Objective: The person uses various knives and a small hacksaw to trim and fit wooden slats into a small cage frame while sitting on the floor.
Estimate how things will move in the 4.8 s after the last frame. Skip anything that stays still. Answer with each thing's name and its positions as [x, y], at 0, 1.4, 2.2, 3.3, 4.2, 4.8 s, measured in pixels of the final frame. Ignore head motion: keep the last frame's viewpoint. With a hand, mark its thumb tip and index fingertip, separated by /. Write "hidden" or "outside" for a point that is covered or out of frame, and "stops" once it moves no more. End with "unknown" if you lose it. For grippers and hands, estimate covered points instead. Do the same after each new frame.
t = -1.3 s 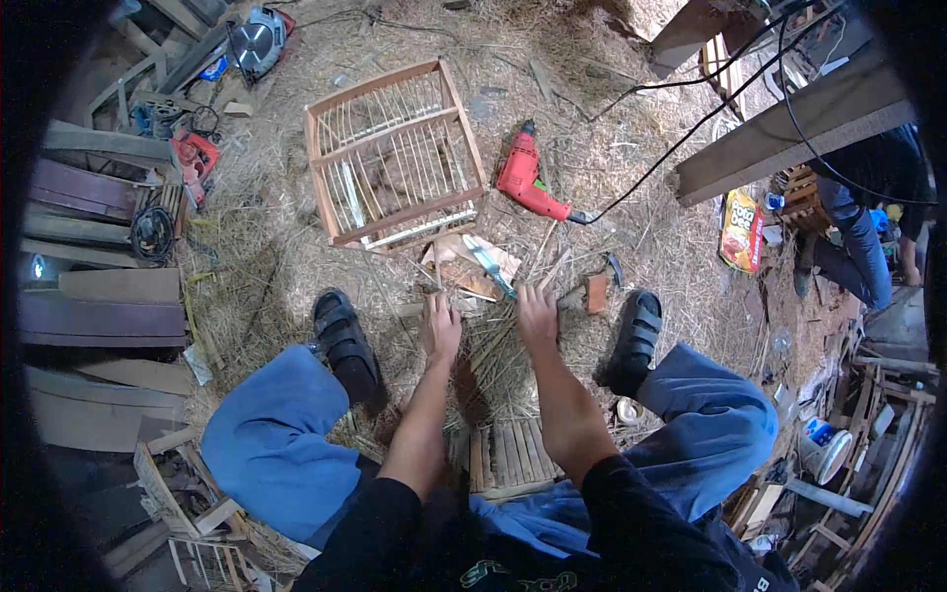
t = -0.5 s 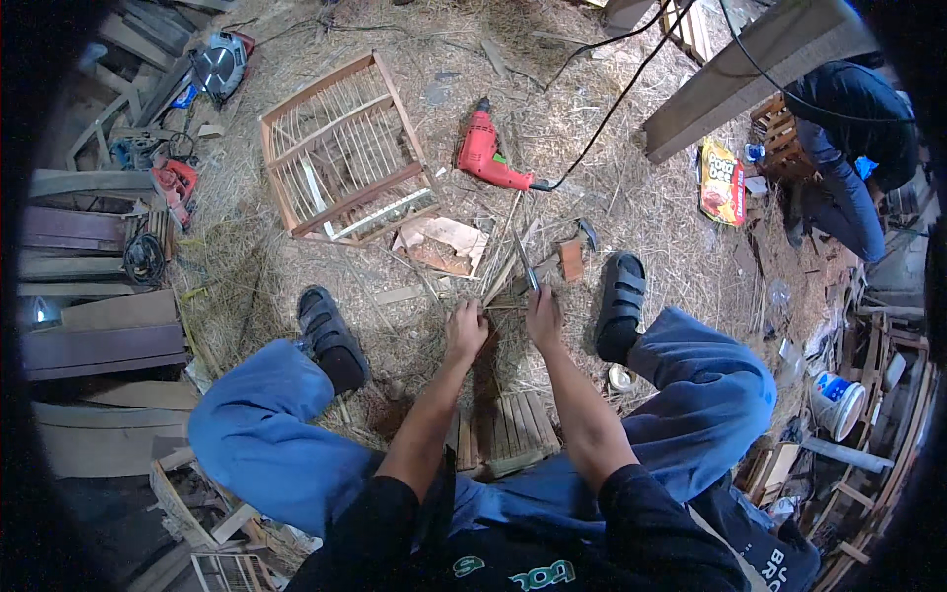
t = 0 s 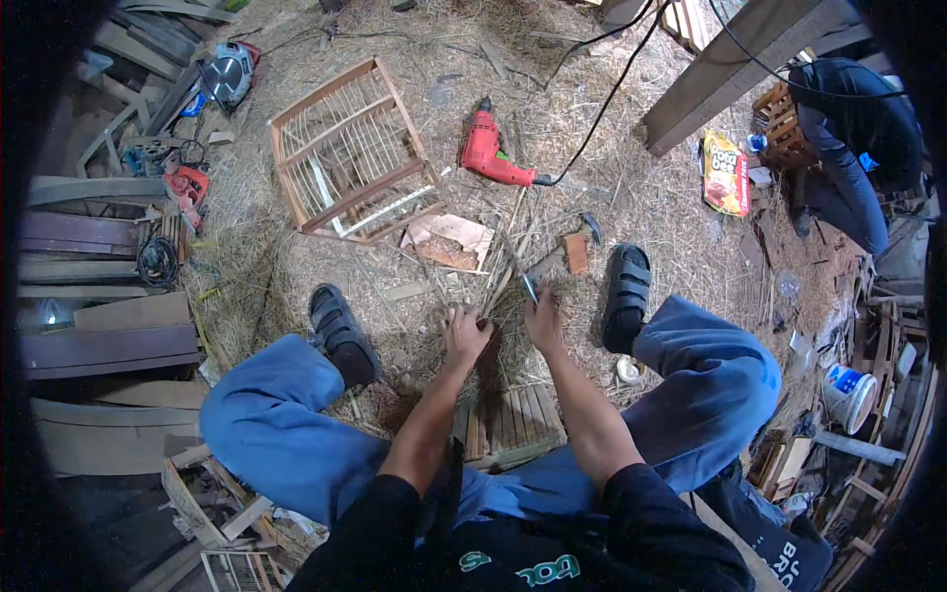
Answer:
steel knife with dark handle: [525, 280] [631, 91] [652, 103] [657, 95] [462, 239] [482, 221]
long thin bamboo strip: [503, 278] [522, 249] [539, 231] [577, 210] [466, 65] [408, 106]
left hand: [484, 325]/[477, 313] [470, 292]/[483, 270] [463, 334]/[473, 272] [498, 348]/[514, 336] [431, 276]/[445, 261] [431, 291]/[445, 280]
right hand: [529, 297]/[537, 291] [570, 159]/[572, 175] [602, 147]/[599, 164] [617, 142]/[597, 140] [541, 258]/[524, 223] [549, 251]/[546, 219]

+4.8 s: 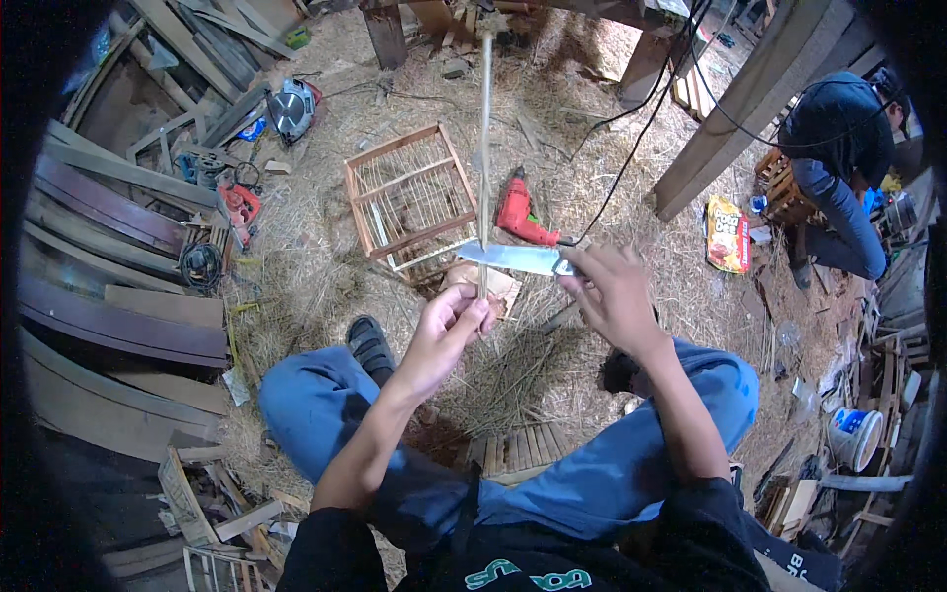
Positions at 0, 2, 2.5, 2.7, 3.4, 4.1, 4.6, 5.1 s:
steel knife with dark handle: [521, 259] [501, 278] [514, 288] [518, 297] [530, 301] [510, 287] [508, 293] [509, 278]
long thin bamboo strip: [485, 170] [550, 181] [572, 199] [559, 237] [552, 257] [546, 202] [549, 210] [545, 199]
left hand: [486, 300]/[494, 296] [477, 296]/[486, 301] [480, 305]/[487, 318] [481, 313]/[487, 326] [489, 319]/[494, 322] [484, 316]/[487, 327] [488, 319]/[493, 336] [494, 307]/[502, 320]
right hand: [570, 280]/[568, 258] [505, 294]/[525, 283] [518, 303]/[540, 290] [524, 311]/[546, 300] [533, 319]/[558, 302] [516, 304]/[529, 296] [516, 308]/[536, 288] [517, 291]/[522, 250]

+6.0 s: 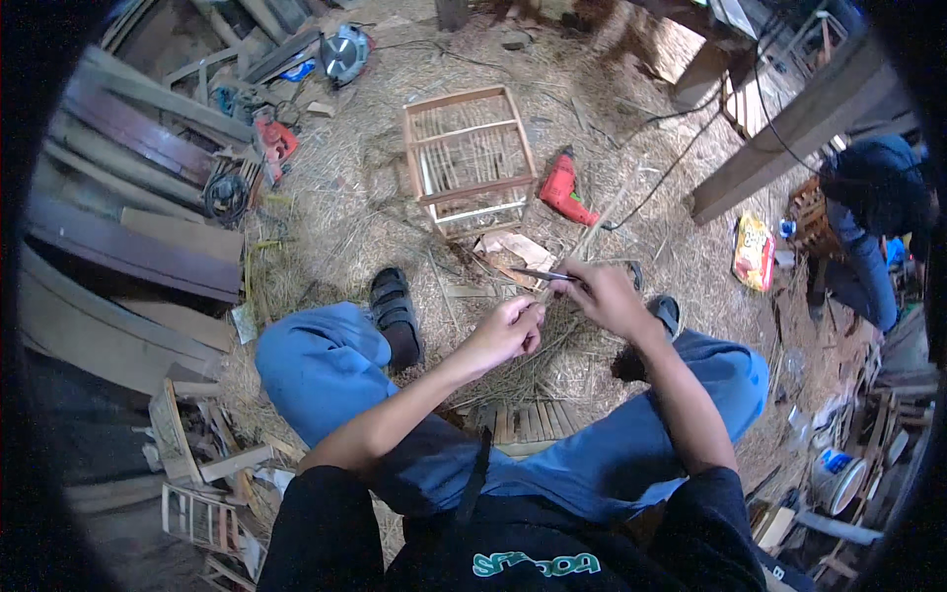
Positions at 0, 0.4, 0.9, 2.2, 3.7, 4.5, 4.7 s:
steel knife with dark handle: [547, 275] [537, 274] [555, 268] [460, 284] [550, 189] [538, 175] [521, 186]
long thin bamboo strip: [595, 229] [573, 245] [561, 256] [557, 270] hidden hidden hidden
short bamboo stick: hidden hidden hidden hidden [499, 197] [494, 206] [490, 217]
left hand: [543, 307]/[541, 325] [525, 321]/[528, 323] [500, 308]/[496, 296] [420, 287]/[418, 289] [482, 201]/[474, 195] [486, 212]/[475, 198] [479, 219]/[467, 203]
right hand: [556, 287]/[562, 281] [531, 291]/[538, 286] [542, 283]/[563, 268] [463, 295]/[469, 287] [527, 196]/[531, 212] [502, 179]/[517, 188] [494, 202]/[502, 205]

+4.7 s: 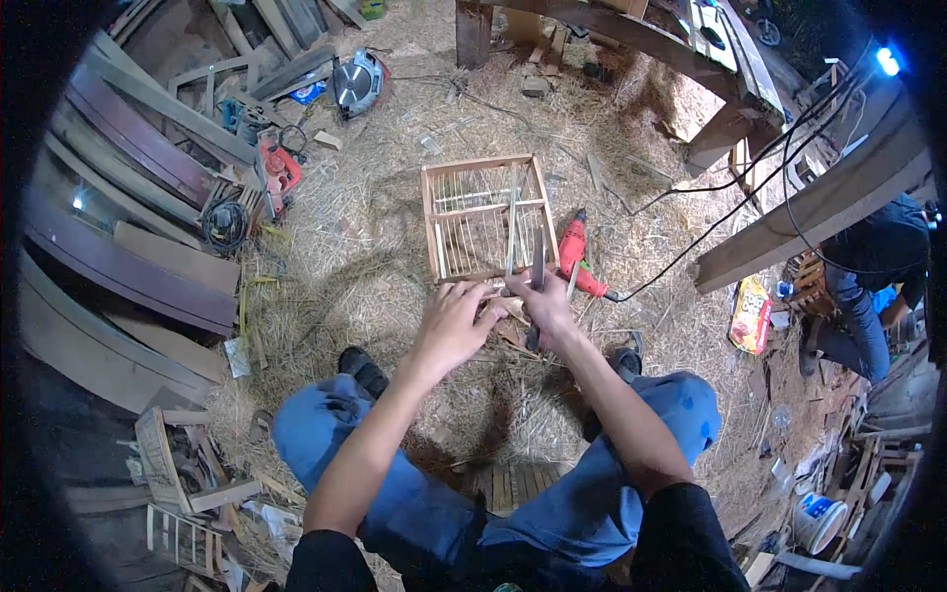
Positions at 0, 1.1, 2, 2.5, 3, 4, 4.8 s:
steel knife with dark handle: [539, 266] [557, 267] [503, 309] [389, 278] [278, 345] [270, 482] [349, 486]
wooden birdcage frame: [488, 222] [490, 234] [499, 238] stops
short bamboo stick: [506, 300] hidden [399, 308] hidden hidden hidden hidden
left hand: [498, 309]/[485, 287] [476, 286]/[420, 265] [426, 314]/[409, 275] [360, 287]/[355, 270] [278, 354]/[282, 354] [298, 575]/[296, 570] [322, 541]/[307, 539]
right hand: [510, 281]/[518, 284] [546, 284]/[558, 271] [523, 345]/[516, 296] [409, 319]/[406, 280] [308, 356]/[299, 332] [288, 488]/[273, 471] [353, 493]/[341, 480]

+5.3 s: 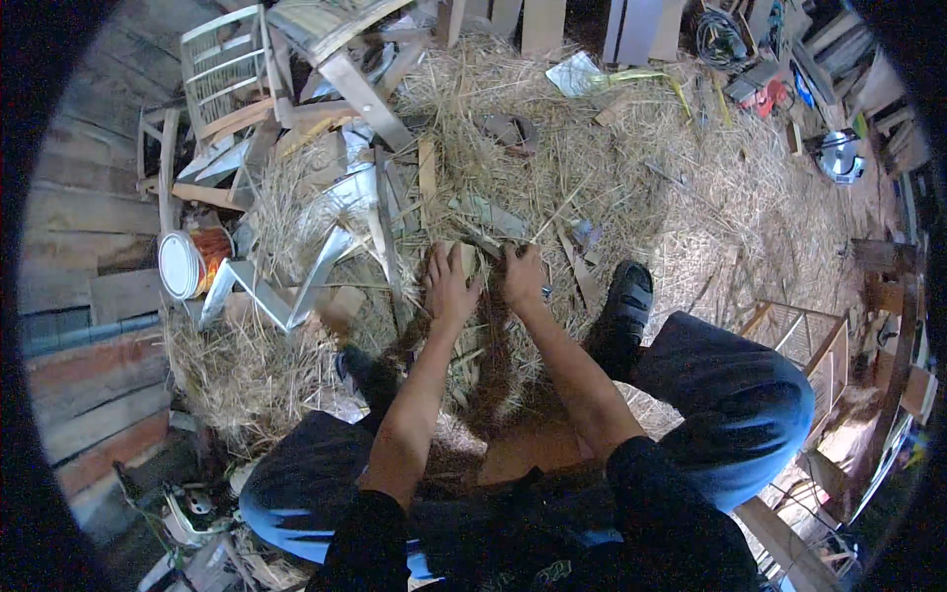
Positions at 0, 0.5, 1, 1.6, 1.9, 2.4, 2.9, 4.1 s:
steel knife with dark handle: [487, 244] [497, 268] [555, 268] [539, 271] [533, 252] [546, 216] [484, 278] [487, 244]
thick bamboo tube: [462, 263] [426, 278] [432, 284] [432, 284] [432, 284] [432, 284] [432, 284] [444, 272]
narrow bamboo stick: hidden hidden hidden [462, 197] [392, 212] [290, 248] [511, 226] hidden
left hand: [475, 276]/[453, 243] [445, 288]/[404, 254] [465, 276]/[458, 254] [478, 241]/[479, 246] [400, 234]/[421, 232] [320, 335]/[374, 319] [471, 337]/[490, 334] [454, 267]/[420, 236]
right hand: [499, 268]/[511, 241] [513, 280]/[515, 266] [549, 270]/[558, 265] [543, 281]/[543, 266] [530, 256]/[531, 243] [550, 243]/[552, 192] [486, 308]/[501, 279] [482, 265]/[487, 226]

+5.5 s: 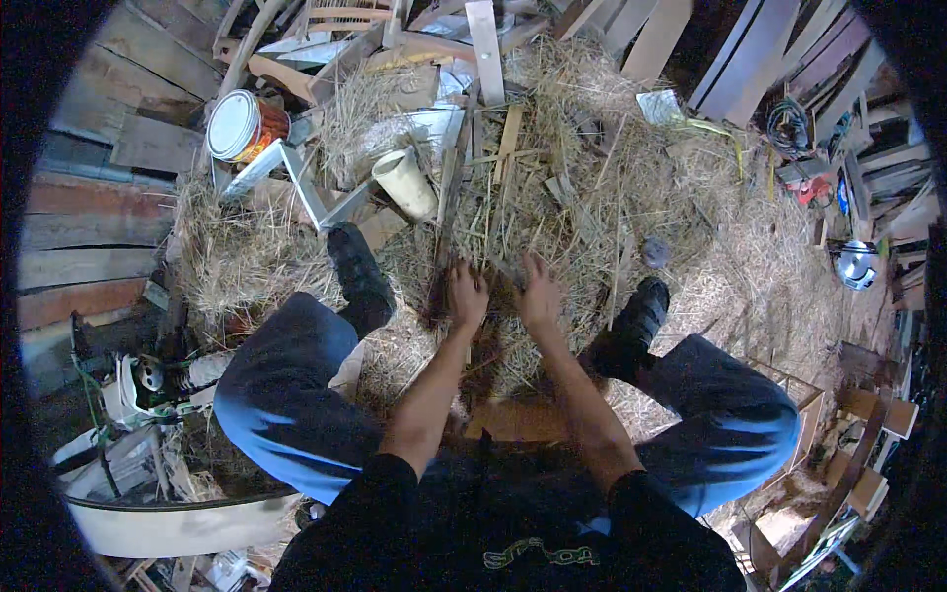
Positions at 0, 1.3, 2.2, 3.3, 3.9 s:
steel knife with dark handle: [513, 275] hidden [586, 249] [666, 225] [783, 266]
wide flat bamboo slat: hidden hidden [483, 244] [619, 185] [763, 202]
left hand: [476, 277]/[462, 259] [505, 278]/[487, 265] [492, 277]/[483, 266] [622, 220]/[620, 211] [771, 244]/[759, 161]
right hand: [516, 286]/[529, 250] [532, 294]/[536, 275] [570, 245]/[600, 219] [634, 284]/[650, 224] [740, 297]/[739, 285]

